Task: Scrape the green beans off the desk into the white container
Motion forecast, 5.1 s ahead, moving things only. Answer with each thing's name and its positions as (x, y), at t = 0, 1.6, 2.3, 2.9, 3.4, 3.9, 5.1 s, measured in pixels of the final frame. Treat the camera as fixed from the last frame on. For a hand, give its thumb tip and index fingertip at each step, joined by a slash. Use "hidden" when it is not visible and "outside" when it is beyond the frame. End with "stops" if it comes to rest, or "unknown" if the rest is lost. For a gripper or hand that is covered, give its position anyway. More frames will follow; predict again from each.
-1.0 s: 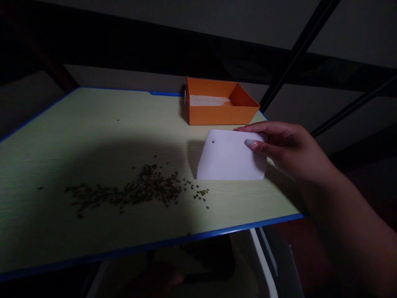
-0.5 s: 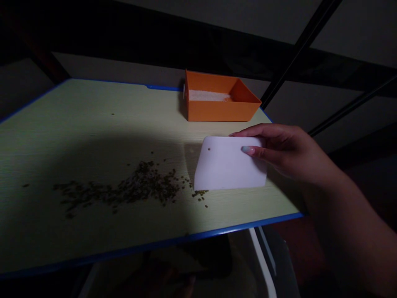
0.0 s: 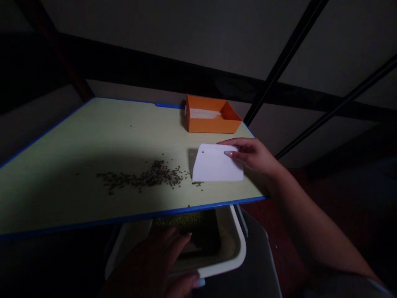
white plastic scraper: (217, 163) (216, 168) (206, 171) (209, 174) (202, 178) (194, 178) (221, 164)
right hand: (224, 155)/(218, 146) (228, 157)/(220, 150) (224, 161)/(210, 150) (226, 163)/(212, 154) (219, 165)/(204, 156) (212, 164)/(196, 158) (240, 156)/(237, 149)

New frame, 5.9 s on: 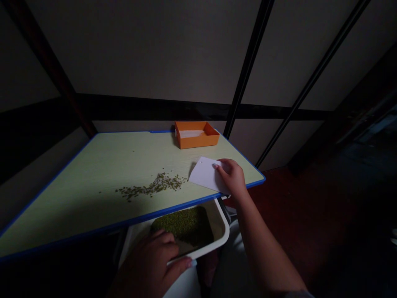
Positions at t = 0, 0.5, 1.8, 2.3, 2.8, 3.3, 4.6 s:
white plastic scraper: (208, 174) (206, 174) (205, 181) (202, 183) (201, 187) (219, 173) (205, 176)
left hand: (186, 259)/(175, 272) (186, 260)/(176, 272) (187, 264)/(178, 271) (188, 262)/(178, 269) (194, 268)/(185, 261) (188, 264)/(179, 270) (190, 264)/(182, 267)
right hand: (216, 165)/(215, 163) (214, 165)/(213, 164) (213, 170)/(212, 168) (211, 173)/(210, 170) (213, 177)/(211, 173) (230, 165)/(231, 165) (216, 167)/(217, 166)

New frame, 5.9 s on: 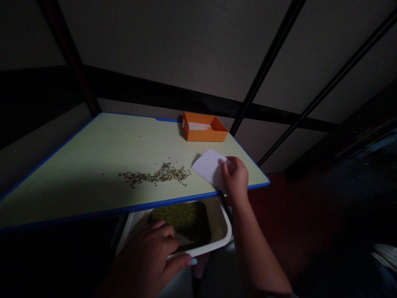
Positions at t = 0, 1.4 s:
white plastic scraper: (210, 169) (224, 149)
left hand: (187, 257)/(179, 259) (170, 250)/(157, 255)
right hand: (223, 161)/(223, 160) (236, 144)/(239, 141)

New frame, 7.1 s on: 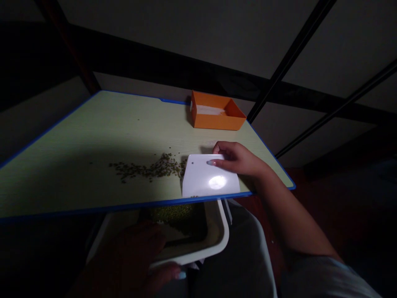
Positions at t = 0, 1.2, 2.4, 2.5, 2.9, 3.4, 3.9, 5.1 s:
white plastic scraper: (209, 175) (212, 163) (212, 166) (212, 164) (212, 163) (213, 164) (208, 168) (206, 164)
left hand: (170, 264)/(165, 250) (167, 232)/(157, 193) stops
right hand: (209, 164)/(217, 161) (215, 155)/(222, 151) (215, 157)/(222, 153) (216, 155)/(224, 151) (215, 153)/(222, 149) (216, 155)/(223, 151) (212, 158)/(218, 154) (209, 153)/(216, 151)

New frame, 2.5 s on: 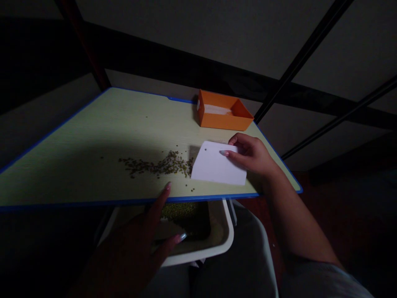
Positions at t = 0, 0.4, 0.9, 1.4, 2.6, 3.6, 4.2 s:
white plastic scraper: (218, 163) (218, 162) (219, 164) (214, 167) (212, 163) (213, 165) (210, 162)
right hand: (223, 154)/(230, 150) (222, 152)/(229, 149) (223, 154)/(230, 150) (219, 157)/(224, 154) (216, 152)/(222, 151) stops

